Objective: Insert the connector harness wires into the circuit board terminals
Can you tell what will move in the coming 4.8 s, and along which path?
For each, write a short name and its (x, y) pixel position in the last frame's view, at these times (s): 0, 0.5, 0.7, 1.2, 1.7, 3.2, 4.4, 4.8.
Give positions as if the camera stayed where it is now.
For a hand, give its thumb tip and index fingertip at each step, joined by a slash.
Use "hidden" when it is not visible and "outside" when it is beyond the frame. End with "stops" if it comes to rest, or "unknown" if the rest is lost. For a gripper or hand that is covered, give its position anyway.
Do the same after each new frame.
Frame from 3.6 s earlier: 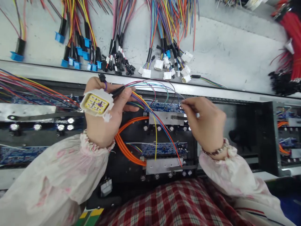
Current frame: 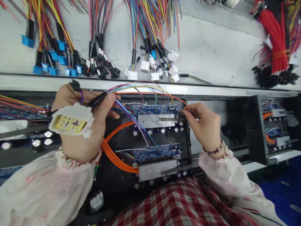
wire harness with large white and yellow connector: (73, 121) (75, 122) (83, 120) (88, 124) (86, 124) (106, 118) (93, 123) (93, 123)
left hand: (115, 104)/(97, 100) (115, 101)/(102, 99) (117, 98)/(99, 97) (116, 97)/(102, 104) (118, 98)/(94, 103) (120, 94)/(108, 103) (122, 99)/(101, 103) (118, 96)/(105, 103)
right hand: (184, 111)/(182, 110) (158, 118)/(160, 116) (150, 108)/(147, 109) (147, 109)/(144, 110) (152, 115)/(151, 111) (166, 108)/(167, 108) (160, 107)/(158, 106) (147, 113)/(147, 114)

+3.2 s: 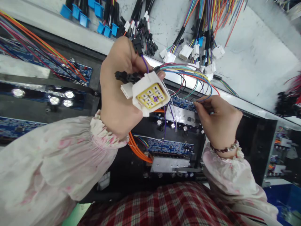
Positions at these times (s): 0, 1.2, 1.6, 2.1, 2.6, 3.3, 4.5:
wire harness with large white and yellow connector: (150, 95) (141, 95) (141, 95) (142, 94) (138, 93) (139, 93) (148, 100)
left hand: (181, 72)/(159, 78) (179, 78)/(154, 75) (174, 74)/(160, 76) (172, 74)/(153, 73) (171, 72)/(161, 67) (171, 71)/(154, 68) (171, 73)/(147, 76)
right hand: (198, 106)/(198, 106) (194, 102)/(192, 101) (185, 105)/(181, 105) (174, 96)/(171, 97) (173, 96)/(169, 97) (191, 111)/(188, 115) (190, 102)/(190, 100)

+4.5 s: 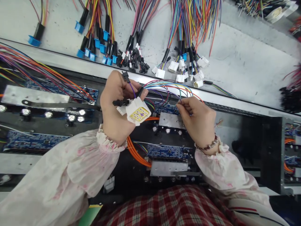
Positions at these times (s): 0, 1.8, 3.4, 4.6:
wire harness with large white and yellow connector: (137, 112) hidden (132, 122) (132, 122)
wire harness with small black connectors: hidden (161, 100) (124, 86) (121, 92)
right hand: (180, 108)/(180, 106) (178, 133)/(178, 122) (198, 115)/(196, 112) (177, 109)/(173, 108)

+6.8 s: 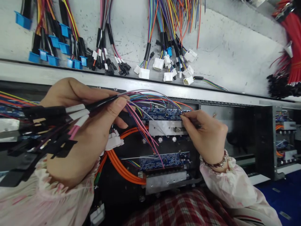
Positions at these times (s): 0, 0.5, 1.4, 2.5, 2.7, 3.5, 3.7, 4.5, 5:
wire harness with small black connectors: (87, 110) (87, 110) (87, 110) (88, 105) (95, 105) (90, 109) (98, 108) (94, 111) (92, 108)
right hand: (185, 118)/(184, 119) (184, 118)/(184, 119) (183, 117)/(182, 116) (171, 121)/(169, 118) (163, 115)/(160, 115) (158, 128)/(160, 127) (194, 122)/(194, 123) (191, 118)/(191, 117) (191, 117)/(190, 116)

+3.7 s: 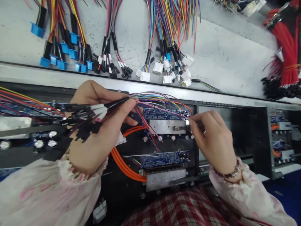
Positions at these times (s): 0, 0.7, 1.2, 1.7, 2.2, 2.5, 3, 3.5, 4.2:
wire harness with small black connectors: (103, 108) (100, 110) (98, 108) (103, 106) (105, 108) (106, 108) (103, 112) (106, 106) (113, 111)
left hand: (133, 100)/(116, 102) (137, 99)/(119, 103) (135, 98)/(132, 102) (132, 98)/(120, 100) (133, 99)/(116, 103) (136, 99)/(114, 103) (132, 100)/(113, 105) (134, 100)/(117, 102) (135, 103)/(118, 104)
right hand: (191, 121)/(191, 122) (188, 117)/(188, 116) (188, 116)/(187, 115) (167, 114)/(164, 115) (162, 113)/(159, 113) (158, 116)/(161, 112) (149, 119)/(150, 116) (164, 117)/(162, 115) (163, 114)/(160, 114)

